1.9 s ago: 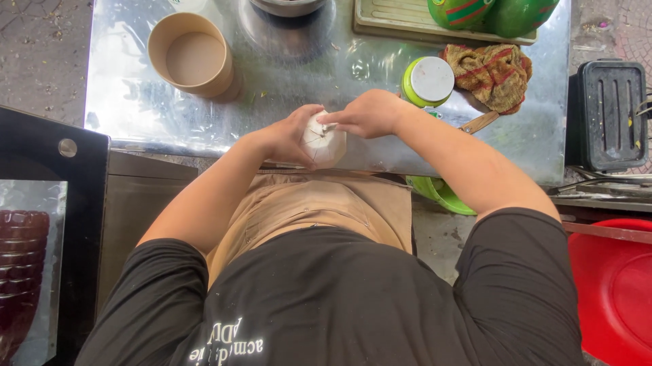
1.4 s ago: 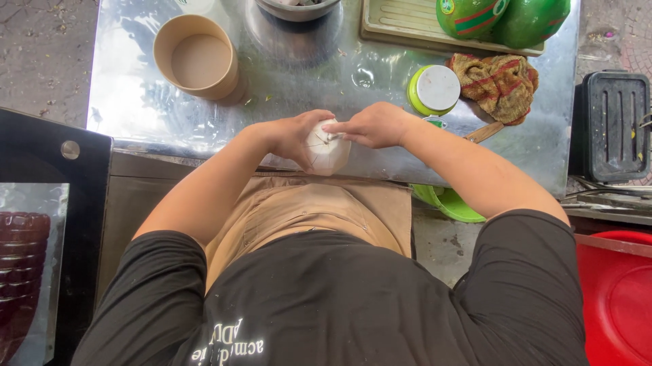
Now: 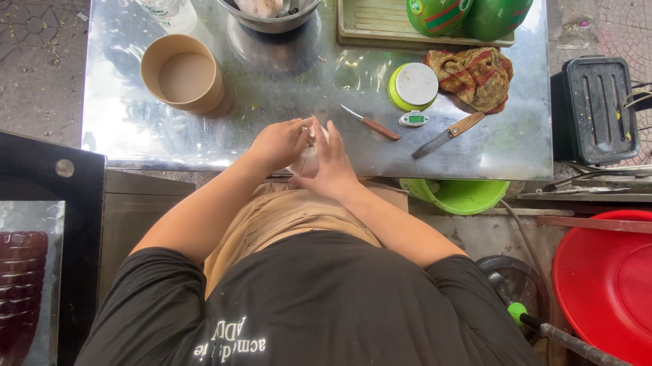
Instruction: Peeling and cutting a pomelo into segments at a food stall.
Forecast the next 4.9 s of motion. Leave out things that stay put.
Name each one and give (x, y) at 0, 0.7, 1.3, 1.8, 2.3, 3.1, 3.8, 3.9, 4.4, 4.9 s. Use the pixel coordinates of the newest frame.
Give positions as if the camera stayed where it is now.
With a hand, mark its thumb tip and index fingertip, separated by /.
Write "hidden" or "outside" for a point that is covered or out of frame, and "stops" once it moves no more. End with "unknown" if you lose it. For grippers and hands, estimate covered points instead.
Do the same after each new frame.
peeled white pomelo: (307, 153) (307, 143) (307, 139) (307, 137) (320, 146) (325, 139) (312, 133) (313, 136) (316, 137) (307, 138)
strip of white pomelo pith: hidden hidden (281, 115) (289, 110) (314, 105) (483, 197) hidden hidden hidden hidden
left hand: (306, 133)/(313, 118) (300, 126)/(299, 120) (286, 114)/(291, 121) (289, 112)/(281, 115) (307, 111)/(312, 105) (323, 128)/(325, 112) (303, 119)/(301, 120) (305, 120)/(303, 115) (279, 113)/(276, 123) (288, 125)/(282, 130)
right hand: (296, 179)/(319, 120) (309, 172)/(318, 112) (311, 168)/(316, 113) (301, 163)/(315, 111) (326, 142)/(344, 104) (487, 201)/(476, 200) (303, 164)/(322, 109) (303, 165)/(325, 113) (305, 163)/(327, 117) (292, 154)/(303, 92)

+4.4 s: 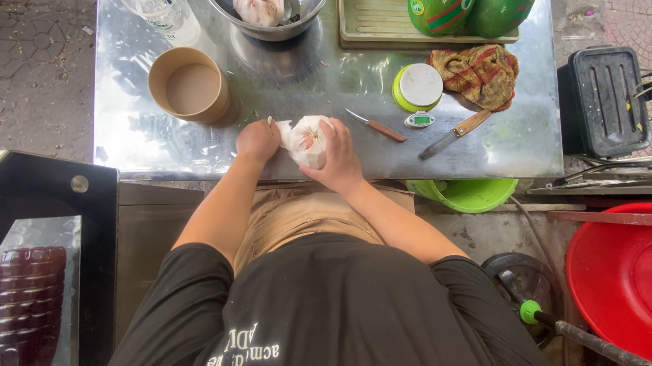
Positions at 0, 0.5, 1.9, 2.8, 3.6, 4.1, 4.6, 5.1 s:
peeled white pomelo: (312, 142) (303, 144) (331, 138) (324, 142) (323, 143) (321, 143) (319, 141) (317, 140)
small paring knife with reddish-brown handle: (376, 125) (376, 125) (376, 125) (377, 125) (340, 132) (339, 133) (335, 130) (333, 129)
strip of white pomelo pith: (281, 129) (278, 124) (473, 187) hidden hidden hidden hidden hidden
left hand: (275, 119)/(273, 129) (284, 131)/(279, 136) (342, 148)/(324, 104) (337, 156)/(315, 111) (334, 160)/(319, 114) (334, 160)/(318, 113) (334, 157)/(314, 113) (333, 157)/(311, 113)
right hand: (302, 168)/(322, 122) (289, 160)/(297, 98) (471, 197)/(458, 198) (374, 128)/(374, 118) (342, 136)/(323, 123) (339, 138)/(321, 124) (334, 135)/(324, 119) (333, 134)/(321, 120)

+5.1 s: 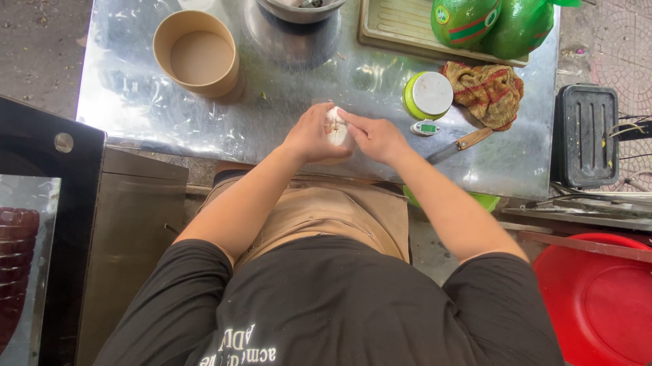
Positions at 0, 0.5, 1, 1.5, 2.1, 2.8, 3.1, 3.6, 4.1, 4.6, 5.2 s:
peeled white pomelo: (334, 132) (334, 124) (333, 145) (326, 144) (345, 155) (353, 159) (346, 150) (347, 155) (350, 157) (350, 155) (341, 154)
small paring knife with reddish-brown handle: (345, 123) (357, 120) (367, 118) (375, 116) (375, 116) (375, 116) (369, 117) (371, 135) (369, 152) (370, 155) (396, 133)
strip of white pomelo pith: hidden hidden hidden (301, 119) (369, 127) hidden hidden hidden hidden hidden hidden
left hand: (346, 152)/(329, 103) (347, 145)/(322, 104) (336, 135)/(313, 107) (296, 114)/(293, 112) (362, 129)/(359, 119) (363, 175)/(350, 118) (356, 171)/(333, 110) (352, 176)/(339, 116) (349, 182)/(347, 116) (349, 182)/(345, 116) (345, 155)/(329, 123)
right hand: (351, 129)/(340, 113) (349, 112)/(343, 103) (353, 126)/(366, 102) (316, 162)/(341, 116) (369, 139)/(370, 121) (433, 171)/(439, 161) (379, 127)/(383, 112) (377, 141)/(363, 125) (374, 155)/(353, 146) (368, 163)/(352, 148) (376, 137)/(376, 123)

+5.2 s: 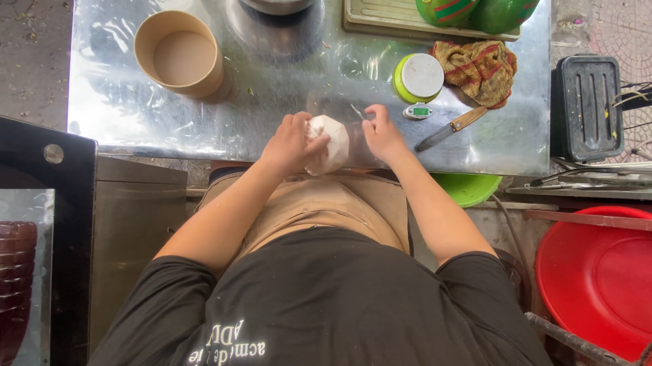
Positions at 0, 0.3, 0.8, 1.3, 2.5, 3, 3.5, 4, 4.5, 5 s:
peeled white pomelo: (325, 144) (322, 147) (313, 142) (317, 151) (337, 119) (335, 116) (335, 124) (337, 129) (335, 127) (323, 127)
small paring knife with reddish-brown handle: (364, 116) (384, 104) (384, 104) (384, 104) (384, 104) (394, 106) (361, 106) (355, 116) (352, 123) (372, 125)
left hand: (328, 145)/(311, 114) (314, 134)/(317, 113) (299, 103)/(297, 111) (291, 106)/(285, 111) (343, 135)/(332, 87) (341, 136)/(321, 79) (333, 138)/(327, 91) (333, 142)/(341, 101) (334, 143)/(339, 100) (329, 139)/(317, 98)
right hand: (362, 124)/(362, 110) (343, 124)/(351, 101) (305, 163)/(324, 114) (313, 175)/(328, 133) (483, 193)/(469, 191) (371, 121)/(374, 105) (362, 112)/(354, 89) (359, 128)/(340, 112) (351, 133)/(339, 114) (343, 122)/(336, 108)

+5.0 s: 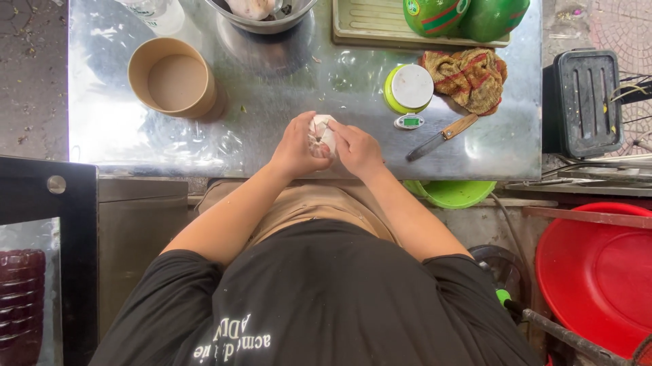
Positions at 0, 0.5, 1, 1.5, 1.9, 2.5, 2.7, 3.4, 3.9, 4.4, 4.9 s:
peeled white pomelo: (320, 140) (323, 149) (324, 150) (316, 141) (340, 139) (340, 155) (349, 153) (333, 143) (331, 150) stops
small paring knife with reddish-brown handle: (364, 141) (379, 140) (394, 139) (394, 139) (394, 139) (394, 139) (394, 139) (379, 134) (357, 142) (345, 140) (335, 145)
strip of white pomelo pith: hidden hidden hidden (301, 107) (285, 99) (494, 181) (468, 230) hidden hidden hidden hidden
left hand: (326, 152)/(313, 112) (318, 145)/(317, 116) (307, 117)/(308, 123) (305, 115)/(302, 111) (294, 105)/(293, 101) (354, 155)/(363, 134) (356, 151)/(365, 124) (340, 166)/(315, 116) (333, 173)/(326, 116) (337, 170)/(329, 120) (338, 160)/(324, 119)
right hand: (339, 135)/(331, 121) (356, 133)/(361, 119) (320, 174)/(335, 127) (311, 156)/(305, 103) (332, 148)/(342, 97) (491, 180)/(488, 180) (478, 222)/(460, 228) (381, 150)/(386, 130) (361, 144)/(352, 124) (348, 144)/(329, 135) (344, 149)/(330, 134)

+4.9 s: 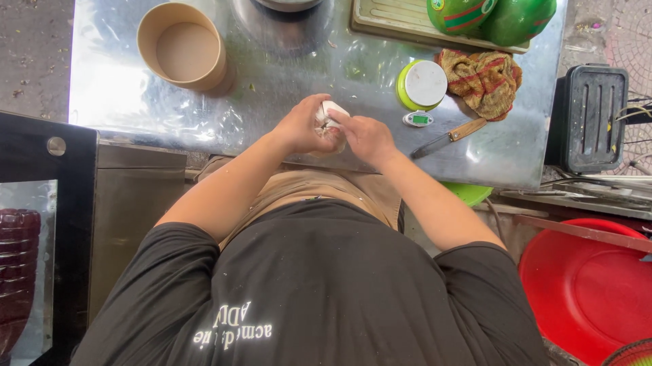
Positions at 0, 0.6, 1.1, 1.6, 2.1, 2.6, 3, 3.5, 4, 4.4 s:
peeled white pomelo: (328, 127) (321, 133) (318, 127) (318, 130) (326, 132) (330, 136) (339, 132) (343, 127) (332, 127) (326, 129)
small paring knife with reddish-brown handle: (334, 124) (366, 114) (382, 120) stops
strip of white pomelo pith: hidden hidden (309, 102) (305, 108) (306, 103) (322, 93) (426, 185) hidden hidden hidden
left hand: (335, 140)/(326, 95) (319, 125)/(321, 95) (307, 102)/(300, 106) (313, 108)/(316, 115) (300, 103)/(292, 102) (312, 87)/(318, 82) (339, 132)/(349, 94) (344, 119)/(346, 112) (338, 108)/(335, 101) (329, 129)/(336, 97)
right hand: (343, 129)/(330, 112) (369, 121)/(374, 110) (306, 149)/(333, 97) (307, 150)/(329, 98) (315, 151)/(335, 106) (326, 145)/(345, 106) (421, 180)/(417, 175) (442, 193)/(442, 192) (337, 153)/(362, 120) (315, 152)/(351, 93)

